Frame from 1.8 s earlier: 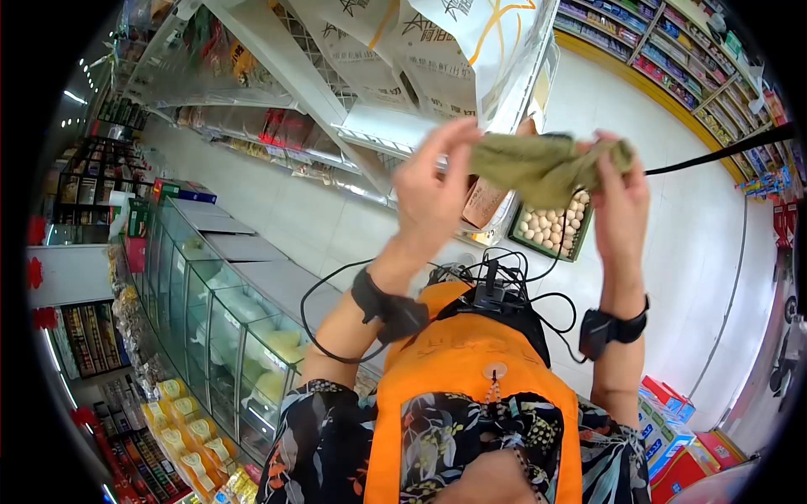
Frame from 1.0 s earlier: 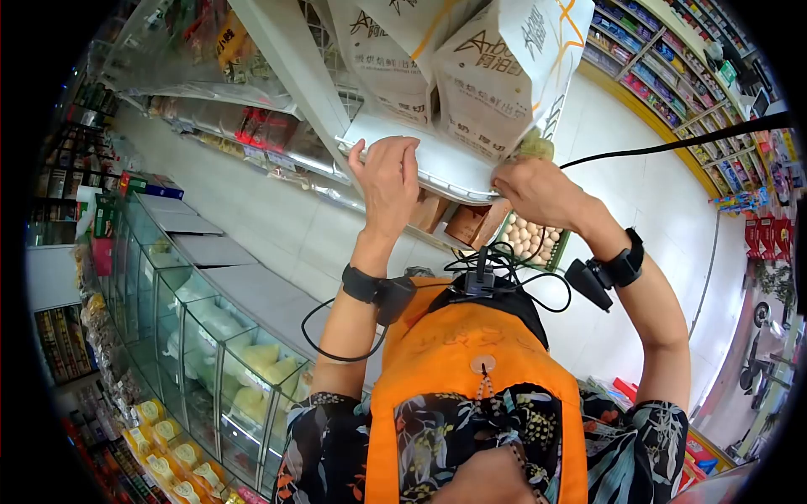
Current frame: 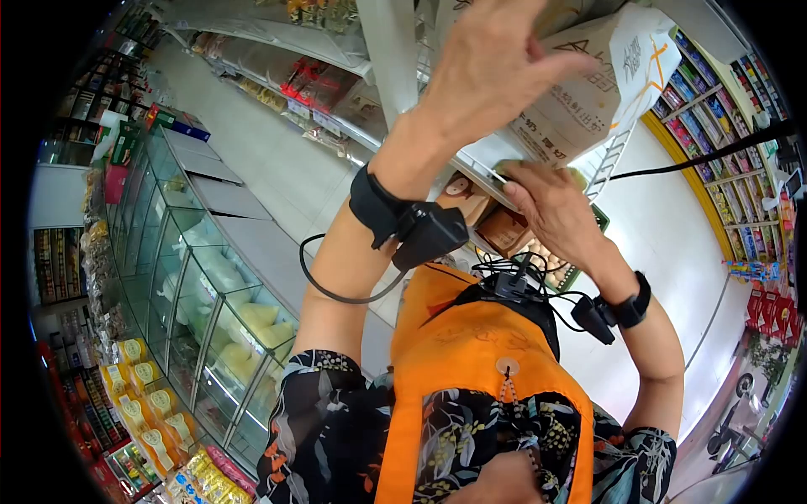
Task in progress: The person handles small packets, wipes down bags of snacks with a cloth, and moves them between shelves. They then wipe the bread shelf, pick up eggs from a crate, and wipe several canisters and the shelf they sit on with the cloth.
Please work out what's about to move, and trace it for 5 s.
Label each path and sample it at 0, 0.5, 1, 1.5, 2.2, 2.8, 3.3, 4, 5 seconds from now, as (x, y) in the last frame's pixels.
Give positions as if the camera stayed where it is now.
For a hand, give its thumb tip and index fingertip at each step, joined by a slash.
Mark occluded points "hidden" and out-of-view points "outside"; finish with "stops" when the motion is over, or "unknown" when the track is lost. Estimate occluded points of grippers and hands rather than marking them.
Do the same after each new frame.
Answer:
olive green cloth: (536, 171) (448, 125) (530, 177) (585, 176) (584, 169) (583, 153) (564, 183) (603, 192) (606, 172)
white bread bag with orange star: (599, 88) (603, 86) (583, 96) (572, 91) (571, 93) (581, 83) (571, 84) (584, 74) (584, 74)
left hand: (563, 50)/outside (580, 64)/(573, 37) (572, 29)/(567, 32) (564, 29)/(556, 25) (537, 58)/(537, 49) (541, 58)/(541, 43) (548, 59)/(544, 55) (560, 220)/(549, 212) (580, 163)/(559, 169)
right hand: (518, 185)/(522, 172) (441, 95)/(435, 86) (552, 191)/(544, 182) (623, 176)/(624, 165) (607, 153)/(603, 149) (600, 144)/(603, 130) (576, 172)/(581, 175) (618, 190)/(617, 173) (617, 161)/(613, 156)

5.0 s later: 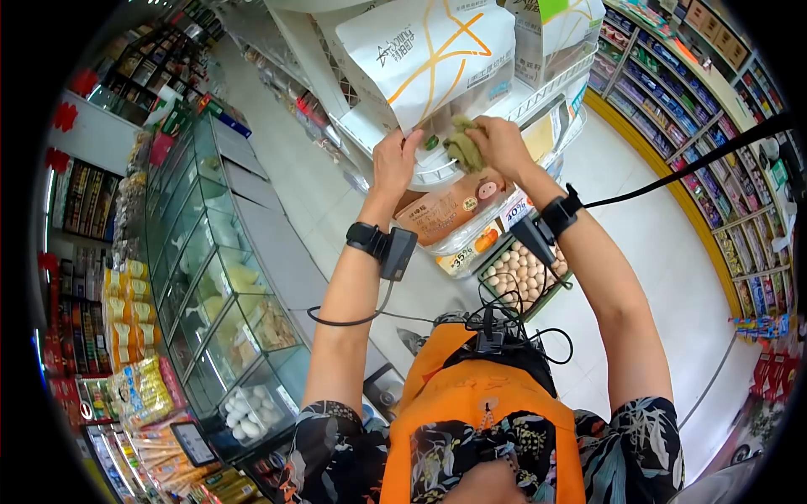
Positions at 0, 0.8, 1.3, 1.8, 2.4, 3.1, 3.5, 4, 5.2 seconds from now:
olive green cloth: (463, 144) (476, 171) (607, 312) (662, 102) (633, 33) (585, 9) (547, 25) (549, 32) (576, 45)
left hand: (421, 133)/(414, 143) (364, 145)/(373, 143) (564, 220)/(567, 213) (549, 199)/(545, 195) (589, 60)/(581, 56) (581, 63)/(570, 67) (587, 58)/(579, 64) (589, 62)/(580, 70) (614, 86)/(607, 83)
right hand: (469, 131)/(474, 130) (498, 146)/(483, 152) (608, 290)/(591, 293) (673, 88)/(658, 80) (640, 27)/(637, 24) (589, 3)/outside (547, 20)/(542, 22) (548, 27)/(544, 28) (575, 30)/(567, 31)

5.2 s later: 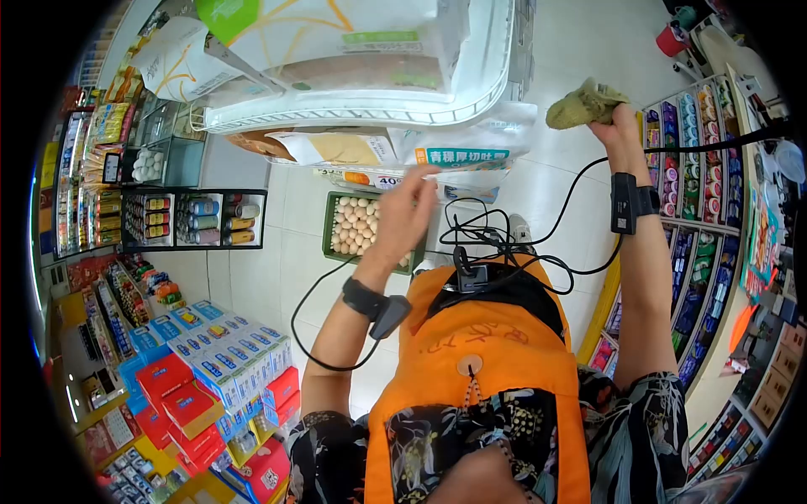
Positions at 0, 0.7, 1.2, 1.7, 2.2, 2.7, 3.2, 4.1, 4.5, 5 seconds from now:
olive green cloth: (584, 107) (543, 97) (491, 94) (495, 94) (510, 90) (544, 180) (467, 173) (479, 180) (495, 198) (449, 221)
left hand: (431, 185)/(436, 172) (492, 168)/(501, 154) (493, 176)/(506, 160) (493, 177)/(506, 161) (496, 156)/(506, 143) (478, 143)/(480, 124) (407, 267)/(399, 255) (366, 333)/(359, 326) (392, 353)/(384, 345) (366, 398)/(358, 391)
right hand: (610, 91)/(597, 82) (551, 85)/(553, 78) (493, 108)/(483, 101) (497, 106)/(492, 98) (521, 92)/(512, 83) (548, 175)/(539, 169) (481, 177)/(469, 175) (488, 170)/(476, 170) (504, 184)/(489, 184) (454, 212)/(441, 206)

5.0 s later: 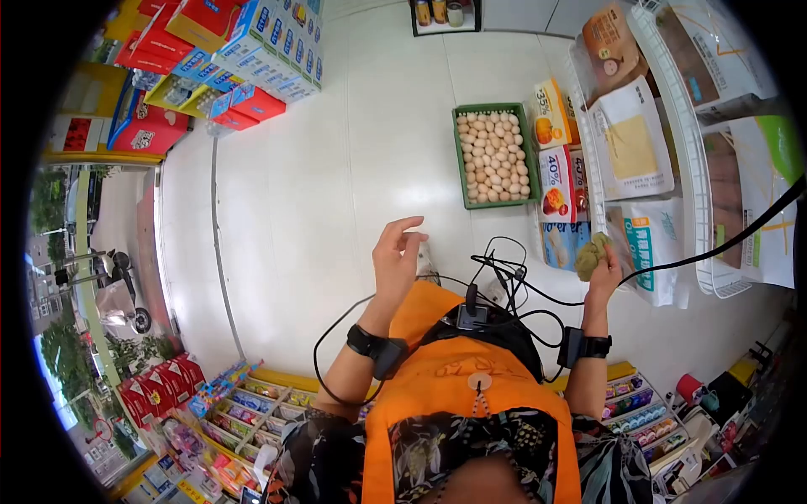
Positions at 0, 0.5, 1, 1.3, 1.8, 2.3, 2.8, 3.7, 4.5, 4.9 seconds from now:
olive green cloth: (590, 256) (543, 129) (531, 138) (520, 202) (503, 241) (497, 247) (504, 233) (510, 222) (500, 167) (436, 66)
pale egg: hidden hidden hidden (498, 160) (498, 160) (497, 162) (502, 182) (487, 179) hidden hidden
left hand: (415, 235)/(419, 221) (275, 165)/(278, 154) (346, 55)/(352, 51) (460, 83)/(465, 84) (500, 157)/(508, 150) (504, 162)/(509, 159) (510, 165)/(520, 168) (488, 170)/(496, 171) (485, 155)/(495, 152) (438, 54)/(447, 61)
right hand: (602, 259)/(602, 246) (552, 120)/(564, 116) (557, 138)/(566, 138) (532, 210)/(542, 213) (508, 252)/(516, 260) (498, 260)/(508, 263) (512, 244)/(519, 251) (518, 231)/(526, 238) (517, 172)/(526, 174) (452, 64)/(456, 65)

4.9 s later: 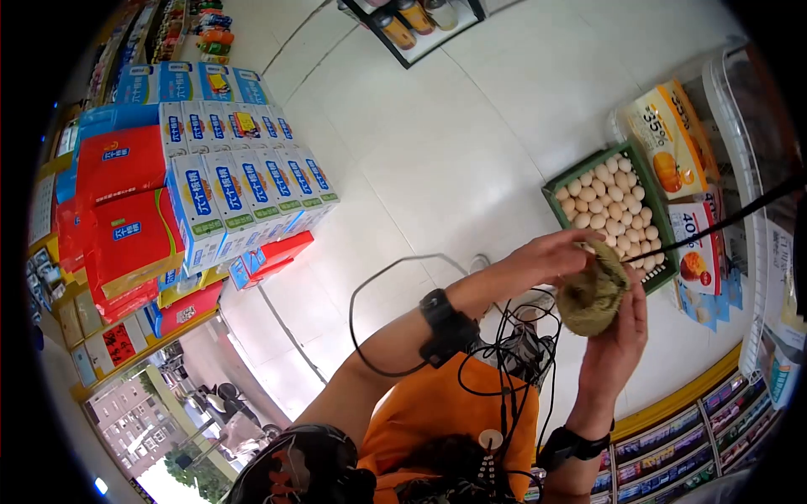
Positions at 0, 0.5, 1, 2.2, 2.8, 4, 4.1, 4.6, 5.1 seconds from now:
olive green cloth: (593, 291) (366, 98) outside outside outside outside outside outside outside
pink canister with silver top: outside outside outside outside (350, 6) outside outside stops
left hand: (587, 256)/(599, 245) (341, 85)/(357, 82) outside outside (366, 1)/(341, 3) outside outside outside outside
right hand: (631, 294)/(627, 267) (374, 85)/(421, 50) outside outside outside outside outside outside outside

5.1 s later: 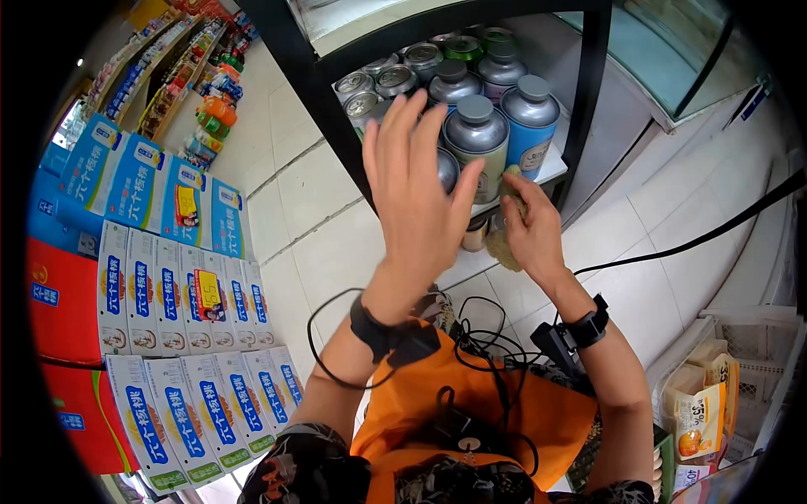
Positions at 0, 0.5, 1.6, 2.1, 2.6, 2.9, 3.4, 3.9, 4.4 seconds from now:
olive green cloth: (504, 233) (510, 231) (539, 228) (530, 203) (540, 265) (562, 264) (542, 142) (546, 163) (550, 184)
blue canister with silver top: (528, 126) (528, 126) (528, 126) (530, 121) (549, 199) (507, 236) (491, 232) (540, 159) (534, 127)
left hand: (475, 166)/(448, 111) (500, 132)/(461, 107) (495, 126)/(461, 104) (503, 247)/(497, 236) (562, 232)/(522, 159) (538, 267)/(489, 197) (527, 272)/(475, 192) (580, 193)/(524, 128) (555, 145)/(518, 95)
right hand: (510, 200)/(510, 176) (513, 209)/(513, 180) (538, 221)/(543, 188) (511, 165)/(544, 130) (525, 235)/(554, 187) (546, 249)/(541, 225) (539, 161)/(537, 149) (560, 190)/(555, 183) (564, 183)/(554, 166)

